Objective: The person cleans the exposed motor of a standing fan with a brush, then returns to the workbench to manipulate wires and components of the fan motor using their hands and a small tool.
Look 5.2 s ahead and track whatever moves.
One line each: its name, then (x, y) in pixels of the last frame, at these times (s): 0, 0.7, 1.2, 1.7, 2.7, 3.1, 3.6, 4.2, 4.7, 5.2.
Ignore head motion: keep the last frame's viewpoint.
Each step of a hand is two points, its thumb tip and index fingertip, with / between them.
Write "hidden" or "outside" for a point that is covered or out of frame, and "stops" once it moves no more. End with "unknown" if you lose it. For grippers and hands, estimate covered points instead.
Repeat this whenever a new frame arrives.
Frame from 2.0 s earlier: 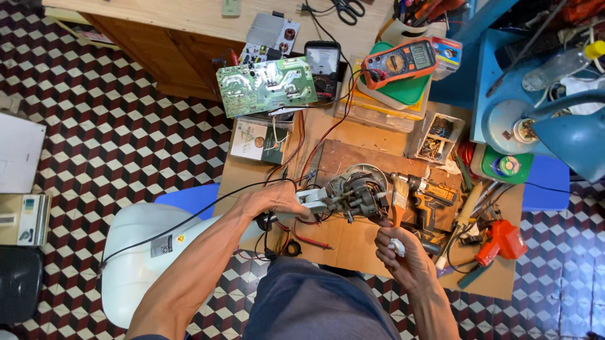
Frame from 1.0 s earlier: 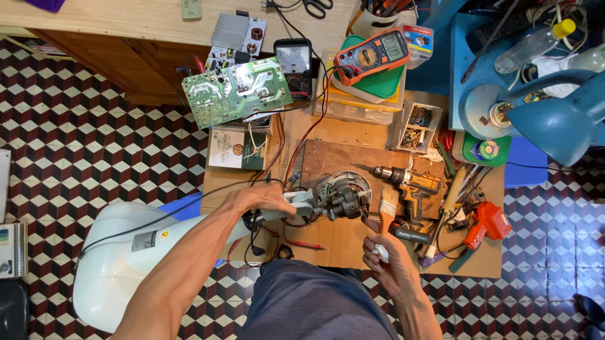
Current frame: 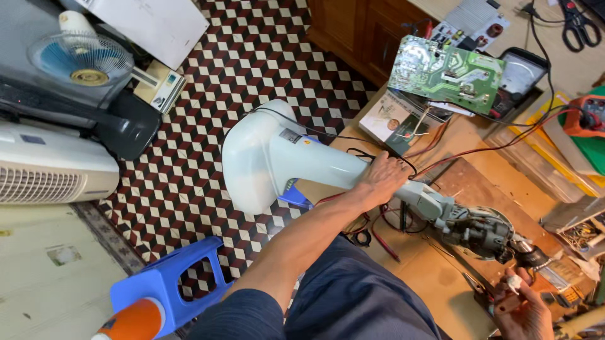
pale standing fan with exposed motor: (348, 172) (341, 169) (351, 172) (329, 189) (340, 180) (346, 187) (357, 189) stops
wooden-handled paintbrush: (529, 276) (559, 261) (521, 243) (522, 239) (512, 284) (526, 282) (542, 265) (565, 245) stops
small crumpled white wad: (513, 281) (516, 264) hidden hidden (499, 244) stops
left hand: (387, 184)/(399, 173) (379, 195)/(382, 180) (378, 191)/(377, 177) (372, 209)/(370, 195) (402, 224)/(403, 170) (407, 228)/(415, 174) (435, 243)/(430, 196) (435, 238)/(433, 196) (430, 235)/(432, 195) (430, 235)/(432, 196)
right hand: (522, 279)/(523, 272) (534, 259)/(532, 256) (510, 242)/(496, 253) (510, 237)/(496, 250) (510, 296)/(493, 295) (522, 297)/(520, 292) (550, 284)/(549, 279) (566, 285)/(581, 268) (539, 305)/(553, 288) (535, 303)/(547, 286)

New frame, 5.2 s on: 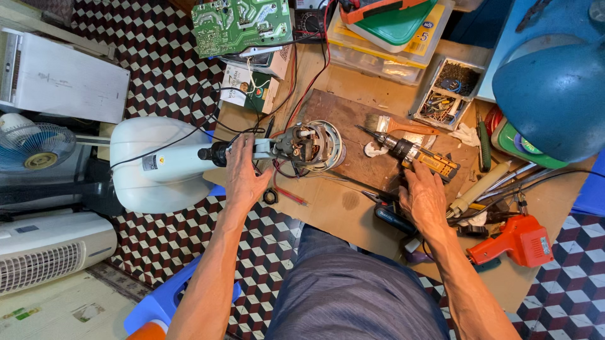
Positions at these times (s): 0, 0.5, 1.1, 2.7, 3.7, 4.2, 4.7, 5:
pale standing fan with exposed motor: (197, 158) (199, 159) (199, 159) (199, 159) (171, 164) stops
blue desk lamp: (554, 99) (554, 99) (601, 54) (571, 33) stops
left hand: (272, 168)/(249, 134) (247, 151)/(235, 121) outside (249, 208)/(248, 199) (201, 162)/(191, 152) (213, 160)/(202, 154) (210, 155)/(198, 160) (210, 155)/(200, 163)
right hand: (403, 190)/(408, 169) (554, 161)/(556, 155) (508, 104)/(582, 69) unknown

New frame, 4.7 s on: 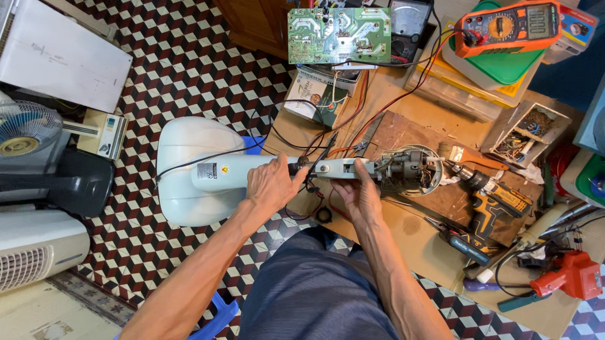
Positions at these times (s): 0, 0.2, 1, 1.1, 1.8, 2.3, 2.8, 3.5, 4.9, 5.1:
pale standing fan with exposed motor: (253, 172) (253, 171) (260, 171) (262, 171) (293, 165) (299, 163) (292, 162) (274, 168) (254, 171) (254, 169)
left hand: (304, 168)/(282, 171) (301, 167)/(282, 175) (303, 169)/(281, 170) (307, 165)/(283, 172) (366, 184)/(370, 153) (381, 180)/(384, 160) (318, 190)/(303, 143) (267, 184)/(265, 183) (239, 162)/(249, 160) (236, 157)/(248, 155)

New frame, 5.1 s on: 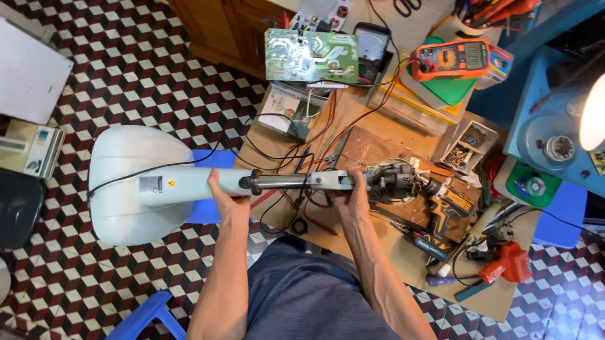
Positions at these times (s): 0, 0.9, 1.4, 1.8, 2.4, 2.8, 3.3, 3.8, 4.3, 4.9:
pale standing fan with exposed motor: (236, 182) (273, 180) (278, 181) (278, 180) (272, 186) (274, 185) (292, 185) stops
left hand: (212, 171)/(222, 169) (253, 173)/(265, 170) (254, 173)/(262, 175) (250, 171)/(256, 173) (244, 177)/(254, 179) (273, 194)/(261, 191) (289, 198)/(292, 183) (295, 197)/(286, 182) (287, 196)/(287, 184) (283, 197)/(285, 187)
right hand: (352, 170)/(349, 171) (394, 174)/(389, 172) (394, 172)/(391, 172) (391, 174)/(389, 176) (392, 175)/(389, 177) (390, 175)/(388, 176) (392, 176)/(386, 177) stops

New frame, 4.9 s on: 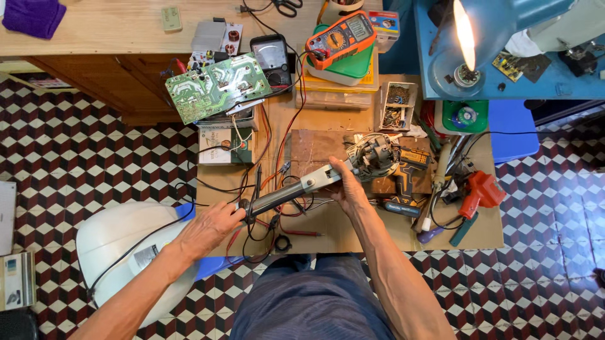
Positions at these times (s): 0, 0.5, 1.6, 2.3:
pale standing fan with exposed motor: (233, 212) (230, 214) (237, 213) (254, 204)
left hand: (240, 226)/(238, 216) (247, 215)/(232, 210) (245, 221)/(234, 214) (275, 181)/(265, 168)
right hand: (335, 161)/(331, 167) (336, 160)/(328, 167) (337, 160)/(326, 169) (344, 176)/(338, 185)

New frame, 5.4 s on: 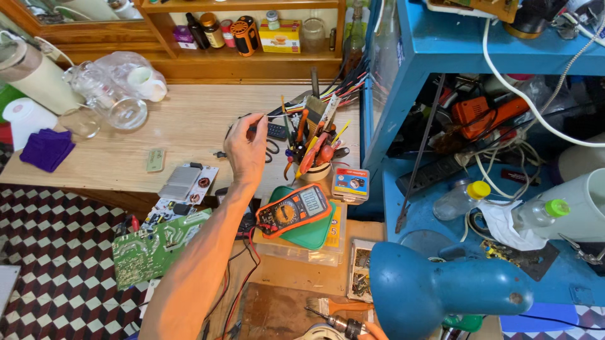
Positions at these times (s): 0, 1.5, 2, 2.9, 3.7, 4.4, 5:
thin white sleeve tube: (275, 115) outside outside outside outside outside outside
left hand: (266, 119)/(262, 114) outside outside outside outside outside outside
right hand: (364, 325)/(362, 321) outside outside outside outside outside outside

